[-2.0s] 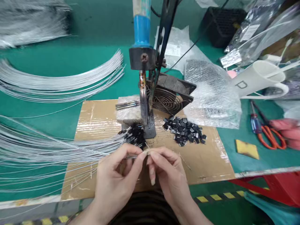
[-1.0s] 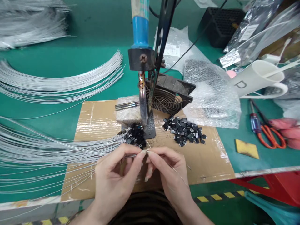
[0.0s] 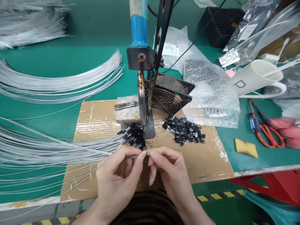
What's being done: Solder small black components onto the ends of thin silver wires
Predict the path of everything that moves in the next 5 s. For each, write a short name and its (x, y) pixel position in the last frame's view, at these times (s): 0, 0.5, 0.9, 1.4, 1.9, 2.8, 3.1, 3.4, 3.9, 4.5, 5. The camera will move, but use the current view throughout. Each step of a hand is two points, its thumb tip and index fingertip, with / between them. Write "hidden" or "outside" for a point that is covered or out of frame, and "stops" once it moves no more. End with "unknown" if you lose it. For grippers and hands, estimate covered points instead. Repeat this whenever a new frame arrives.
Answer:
pair of thin silver wires: (61, 141) (64, 142) (64, 142) (64, 142) (66, 143) (64, 141) (66, 141) (70, 140) (71, 140) (69, 137) (66, 131)
strand of solder wire: (171, 157) (172, 156) (171, 164) (171, 163) (172, 158) (203, 159) (191, 158) (182, 161) (179, 161) (176, 169) (177, 161)
small black component: hidden hidden hidden hidden hidden (179, 142) (166, 148) (152, 150) (151, 153) (151, 144) (148, 136)
left hand: (142, 155)/(143, 159) (144, 155)/(143, 158) (145, 156)/(145, 160) (143, 156)/(143, 160) (143, 154)/(142, 157) (138, 151)/(137, 153) (139, 150)/(138, 152) (144, 153)/(144, 156) (146, 153)/(148, 160) (144, 146)/(145, 150) (142, 138)/(141, 141)
right hand: (152, 152)/(149, 155) (154, 154)/(149, 156) (152, 155)/(149, 157) (154, 154)/(150, 158) (157, 152)/(150, 154) (182, 146)/(181, 144) (167, 147)/(168, 148) (154, 147)/(155, 149) (153, 149)/(152, 151) (166, 151)/(159, 133) (159, 145)/(164, 155)

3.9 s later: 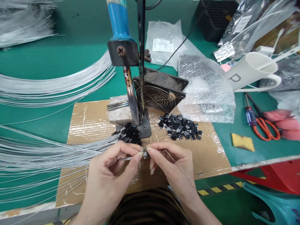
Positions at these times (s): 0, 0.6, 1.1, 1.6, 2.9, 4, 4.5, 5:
pair of thin silver wires: (57, 145) (55, 142) (52, 136) (50, 132) (44, 130) (42, 131) (43, 130) (41, 130)
strand of solder wire: (174, 161) (171, 168) (172, 160) (169, 153) (169, 152) (167, 154) stops
small black component: (145, 153) (145, 144) (142, 136) (139, 130) stops
left hand: (141, 154)/(143, 161) (139, 146)/(139, 151) (136, 138)/(135, 142) (133, 132)/(133, 135) stops
right hand: (148, 149)/(147, 151) (161, 151)/(154, 132) (154, 145)/(159, 155) (150, 140)/(155, 148) (149, 138)/(154, 148) (148, 137)/(153, 148) stops

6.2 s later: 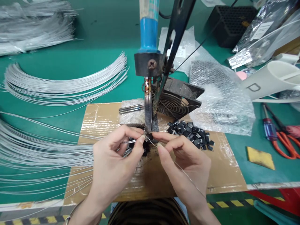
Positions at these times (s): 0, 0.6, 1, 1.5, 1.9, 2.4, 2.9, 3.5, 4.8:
pair of thin silver wires: (61, 131) (61, 132) (60, 132) (59, 132) (60, 131) (59, 132) (53, 137) hidden hidden
strand of solder wire: (180, 167) (177, 169) (177, 168) (177, 168) (177, 167) (177, 167) (191, 170) (205, 171) (204, 168)
small black component: (150, 136) (150, 137) (151, 137) (150, 137) (150, 137) (150, 137) (140, 137) hidden hidden
left hand: (143, 138)/(144, 141) (143, 138)/(145, 141) (144, 138)/(145, 142) (143, 139)/(145, 143) (143, 139)/(145, 144) (143, 139)/(145, 144) (131, 144)/(134, 146) (90, 171)/(98, 153) (88, 86)/(85, 87)
right hand: (159, 146)/(163, 157) (158, 148)/(161, 157) (158, 148)/(160, 156) (157, 148)/(159, 156) (157, 148)/(159, 155) (157, 148)/(159, 155) (173, 145)/(174, 152) (187, 151)/(190, 156) (187, 151)/(189, 155)

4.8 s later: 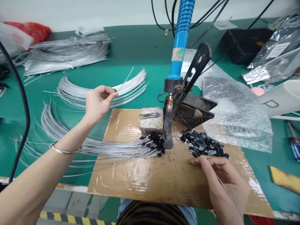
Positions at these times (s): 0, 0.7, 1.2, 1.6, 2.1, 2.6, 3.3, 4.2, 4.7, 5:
strand of solder wire: (218, 178) (189, 190) (193, 184) (192, 185) (189, 181) (193, 176) (192, 177) (192, 176) (193, 175) (193, 168)
pair of thin silver wires: (96, 100) (96, 141) (97, 141) (98, 140) (101, 137) stops
left hand: (117, 94)/(115, 95) (129, 158)/(124, 163) (126, 156)/(116, 168) (133, 159)/(132, 160) (164, 164)/(159, 174) (161, 160)/(158, 166) (162, 161)/(159, 170) stops
right hand: (201, 158)/(203, 164) (167, 177)/(165, 182) (167, 165)/(170, 177) (167, 168)/(170, 180) (174, 162)/(173, 175) (177, 160)/(166, 159) (168, 164)/(166, 164) (172, 164)/(167, 166) stops

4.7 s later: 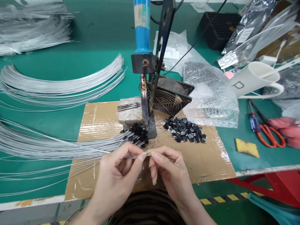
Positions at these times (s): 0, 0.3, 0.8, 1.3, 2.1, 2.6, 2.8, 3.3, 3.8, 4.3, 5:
strand of solder wire: (172, 161) (172, 155) (172, 156) (172, 163) (172, 159) (171, 163) (194, 163) (198, 163) (189, 159) (177, 160) (175, 165)
pair of thin silver wires: (63, 140) (63, 140) (62, 140) (63, 141) (65, 141) (67, 142) (68, 144) (68, 142) (68, 141) (70, 140) (72, 137)
small black component: hidden hidden hidden hidden hidden hidden hidden (176, 140) (162, 147) (149, 151) (151, 145)
left hand: (142, 154)/(142, 163) (143, 153)/(144, 162) (142, 152)/(144, 157) (143, 152)/(144, 157) (143, 154)/(143, 159) (142, 153)/(143, 155) (140, 151)/(140, 151) (141, 150)/(140, 152) (140, 151)/(139, 153) (144, 151)/(146, 156) (144, 146)/(145, 150)
right hand: (153, 152)/(150, 157) (153, 153)/(150, 157) (155, 151)/(149, 151) (150, 154)/(147, 154) (152, 153)/(150, 157) (155, 152)/(150, 153) (177, 146)/(169, 144) (179, 142)/(179, 143) (164, 147)/(165, 144) (152, 148)/(149, 147) (170, 146)/(157, 132)

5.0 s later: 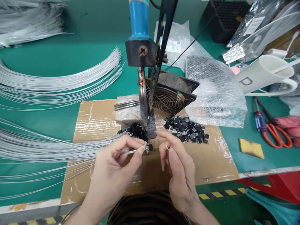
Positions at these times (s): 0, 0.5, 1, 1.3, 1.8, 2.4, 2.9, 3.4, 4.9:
strand of solder wire: (177, 170) (173, 163) (172, 158) (173, 155) (173, 156) (172, 157) (170, 160) (168, 161) (166, 161)
pair of thin silver wires: (61, 141) (61, 135) (60, 132) (59, 130) (58, 130) (55, 130) (55, 130) (53, 131) (51, 132)
small black component: (150, 148) (148, 139) (146, 131) stops
left hand: (143, 148)/(144, 153) (142, 139)/(143, 143) (141, 134)/(141, 136) (141, 132)/(141, 135) (140, 133)/(141, 135) (141, 131)/(141, 134) (140, 132)/(141, 135) stops
right hand: (172, 149)/(157, 133) (162, 146)/(164, 157) (155, 143)/(160, 151) (156, 141)/(161, 150) (156, 142)/(161, 151) (156, 143)/(161, 152) (155, 144)/(158, 152) (154, 145)/(156, 153) (152, 146)/(153, 150)

